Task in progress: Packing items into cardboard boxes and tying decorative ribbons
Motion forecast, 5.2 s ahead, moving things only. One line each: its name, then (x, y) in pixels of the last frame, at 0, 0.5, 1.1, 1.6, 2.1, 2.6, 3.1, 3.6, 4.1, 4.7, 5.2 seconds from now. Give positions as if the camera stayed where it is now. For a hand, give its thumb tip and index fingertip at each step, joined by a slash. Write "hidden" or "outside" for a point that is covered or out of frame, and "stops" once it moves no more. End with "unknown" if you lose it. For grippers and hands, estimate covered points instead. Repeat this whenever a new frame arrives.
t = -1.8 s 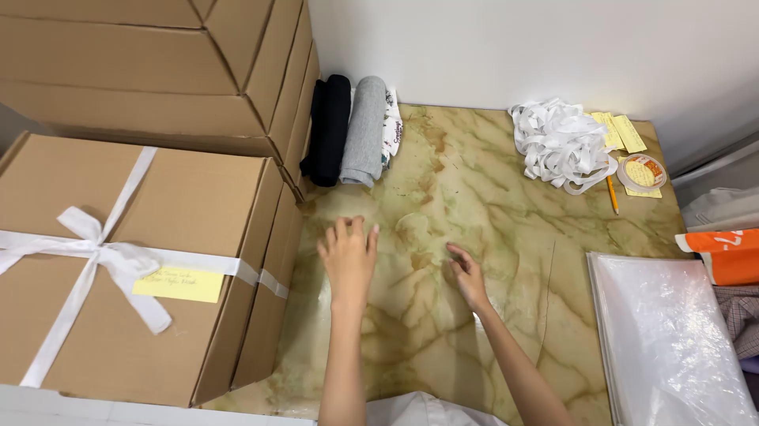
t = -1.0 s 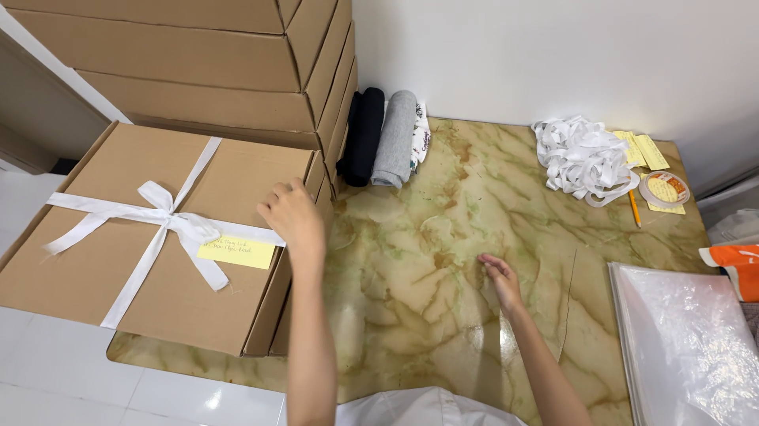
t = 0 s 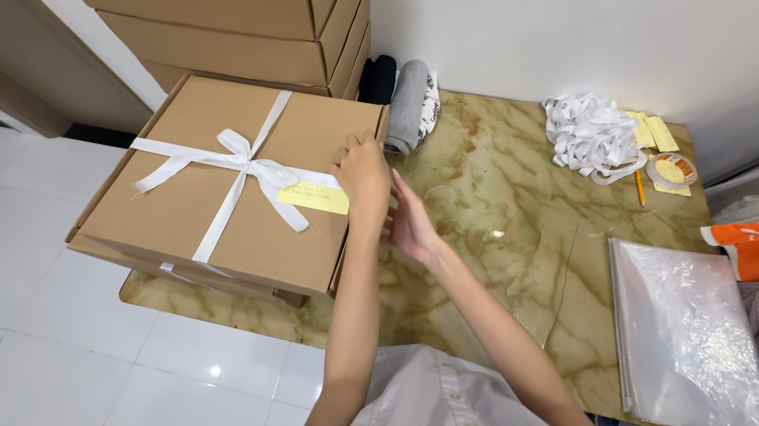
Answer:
brown cardboard mailer box: (237, 183) (259, 187) (478, 255) (473, 247) stops
white ribbon: (247, 164) (273, 171) (482, 243) (483, 240) (477, 236) stops
yellow handwritten note: (314, 196) (342, 200) (564, 278) (549, 261) (536, 257) (540, 258) (544, 263) (537, 257) (533, 257) (538, 257) (599, 229)
left hand: (378, 147)/(372, 147) (372, 192)/(370, 197) (474, 221)/(458, 228) (487, 246)/(480, 228) (483, 244)/(477, 229) (485, 244)/(479, 226) (516, 261)/(512, 257) (515, 261)/(512, 256) (510, 259)/(508, 251) (512, 257)/(510, 250) (522, 216)/(521, 218)
right hand: (395, 169)/(379, 182) (375, 196)/(388, 193) (594, 277)/(572, 282) (547, 273)/(555, 248) (553, 260)/(548, 247) (550, 271)/(549, 261) (557, 272)/(539, 262) (538, 267)/(520, 260) (536, 264)/(525, 256) (559, 270)/(544, 255) (615, 248)/(608, 225)

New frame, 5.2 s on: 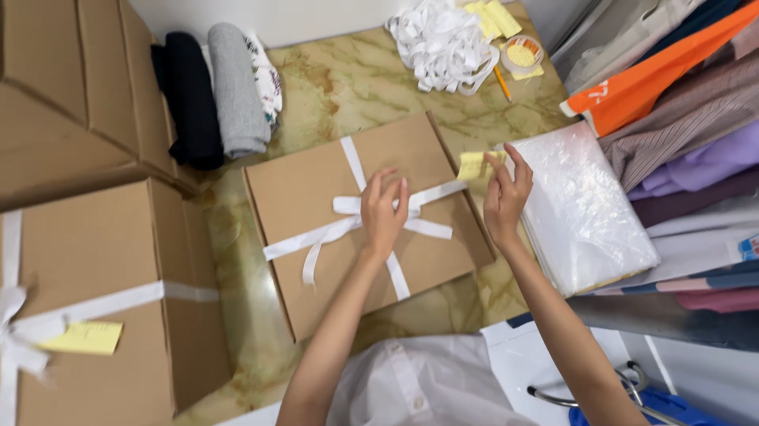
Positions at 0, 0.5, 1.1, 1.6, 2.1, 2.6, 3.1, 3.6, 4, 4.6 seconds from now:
white ribbon: (362, 213) (362, 213) (362, 213) (362, 213) (362, 213) (362, 213) (373, 222) stops
yellow handwritten note: (478, 164) (506, 46) (504, 20) stops
left hand: (404, 183)/(405, 183) (383, 63)/(383, 57) (377, 47)/(379, 43) (354, 69)/(360, 65) (296, 198)/(302, 191) (274, 237)/(280, 226) (299, 238)/(296, 229) (356, 241)/(347, 237) (358, 241)/(348, 237) (236, 249)/(233, 247)
right hand: (498, 176)/(485, 156) (499, 70)/(517, 44) (515, 47)/(523, 26) (504, 64)/(508, 44) (475, 167)/(471, 154) (423, 202)/(420, 193) (392, 230)/(401, 221) (425, 223)/(431, 213) (422, 218)/(436, 221) (512, 177)/(513, 183)

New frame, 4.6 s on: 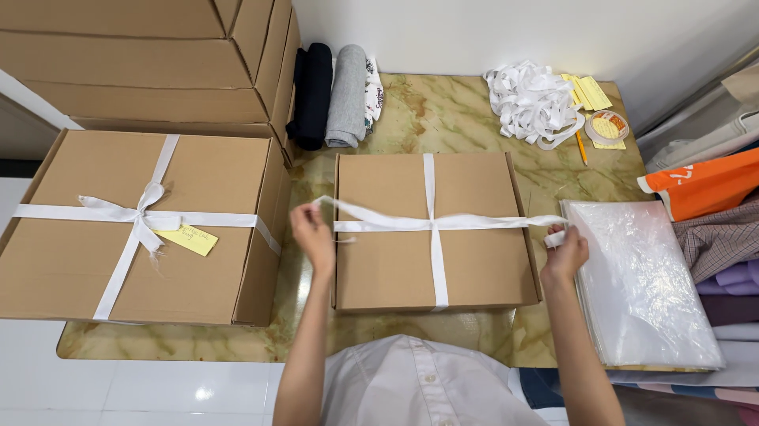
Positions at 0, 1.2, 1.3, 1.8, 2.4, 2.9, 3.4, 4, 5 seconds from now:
white ribbon: (433, 224) (436, 222) (448, 221) (470, 224) (459, 231) (448, 225) (431, 226) (426, 213) (442, 267)
left hand: (315, 209)/(314, 206) (415, 232)/(410, 221) (412, 230)/(409, 224) (416, 230)/(412, 228) (411, 224)/(410, 229) (389, 222)/(393, 223) (374, 201)/(374, 201) (368, 204)/(360, 216) (329, 256)/(319, 285)
right hand: (573, 224)/(572, 231) (479, 218)/(469, 209) (510, 220)/(502, 210) (532, 234)/(532, 225) (515, 245)/(520, 238) (524, 244)/(550, 226) (505, 246)/(510, 230) (511, 232)/(522, 212) (550, 266)/(568, 249)

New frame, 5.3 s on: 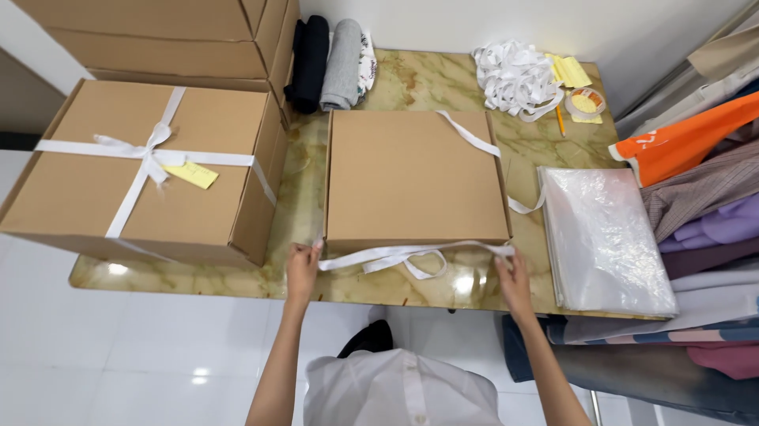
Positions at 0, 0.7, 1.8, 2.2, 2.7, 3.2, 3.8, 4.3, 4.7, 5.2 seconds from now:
white ribbon: (409, 253) (390, 265) (355, 280) (356, 300) (368, 292) (380, 298) (390, 285) (398, 294) (391, 297) (388, 268)
left hand: (319, 244)/(315, 259) (380, 268)/(378, 280) (357, 255)/(363, 263) (347, 258)/(355, 274) (399, 287)/(380, 290) (405, 289)/(389, 293) (385, 265)/(384, 267) (405, 252)/(407, 264) (409, 294)/(401, 306) (399, 254)/(382, 259)
right hand: (496, 255)/(510, 244) (387, 280)/(387, 276) (347, 291)/(346, 286) (415, 231)/(415, 252) (389, 213)/(395, 243) (398, 251)/(387, 261) (398, 264)/(400, 272) (417, 262)/(421, 262) (457, 222)/(447, 248) (459, 203)/(446, 232)

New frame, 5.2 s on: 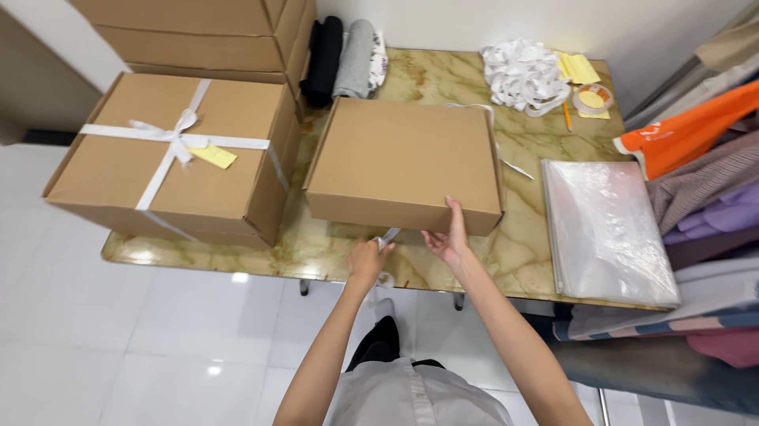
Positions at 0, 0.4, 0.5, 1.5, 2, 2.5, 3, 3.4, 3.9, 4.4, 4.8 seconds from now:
white ribbon: (383, 260) (385, 253) (384, 253) (355, 292) (382, 259) (395, 253) (395, 259) (376, 255) (425, 255) (424, 189) (468, 149)
left hand: (394, 247)/(378, 252) (406, 234)/(393, 237) (404, 235)/(392, 236) (381, 271)/(377, 280) (382, 245)/(377, 242) (410, 237)/(414, 227) (416, 227)/(413, 234) (386, 208)/(387, 215) (456, 228)/(438, 246) (438, 141)/(441, 165) (469, 120)/(462, 132)
right hand: (448, 196)/(439, 227) (450, 189)/(441, 222) (449, 188)/(441, 221) (437, 193)/(436, 219) (439, 201)/(436, 221) (413, 207)/(407, 224) (410, 240)/(409, 215) (407, 259)/(411, 263) (462, 194)/(456, 197) (416, 189)/(418, 185) (465, 154)/(472, 154)

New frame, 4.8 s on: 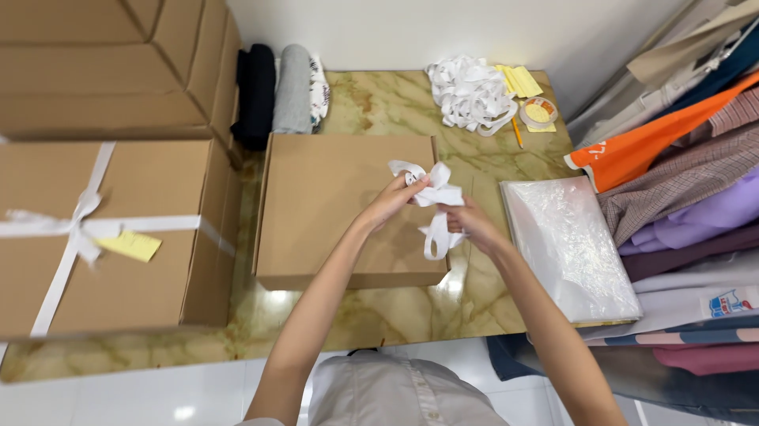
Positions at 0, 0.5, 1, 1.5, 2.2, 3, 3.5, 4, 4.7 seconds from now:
brown cardboard mailer box: (351, 207) (351, 207) (351, 207) (351, 207) (351, 207) (362, 203) (367, 204) (370, 222) (366, 187)
white ribbon: (435, 204) (486, 144) (475, 101) (469, 87) hidden hidden hidden hidden hidden
left hand: (433, 177)/(426, 184) (467, 161)/(469, 169) (483, 86)/(482, 99) (454, 79)/(455, 75) (403, 118)/(409, 114) (305, 205)/(295, 195) (315, 212)/(301, 198) (326, 216)/(312, 207) (182, 64)/(210, 49)
right hand: (432, 206)/(440, 206) (491, 147)/(504, 127) (473, 95)/(473, 103) (477, 86)/(488, 70) (479, 119)/(489, 110) (441, 235)/(456, 250) (457, 247)/(462, 253) (453, 258)/(472, 274) (493, 64)/(490, 82)

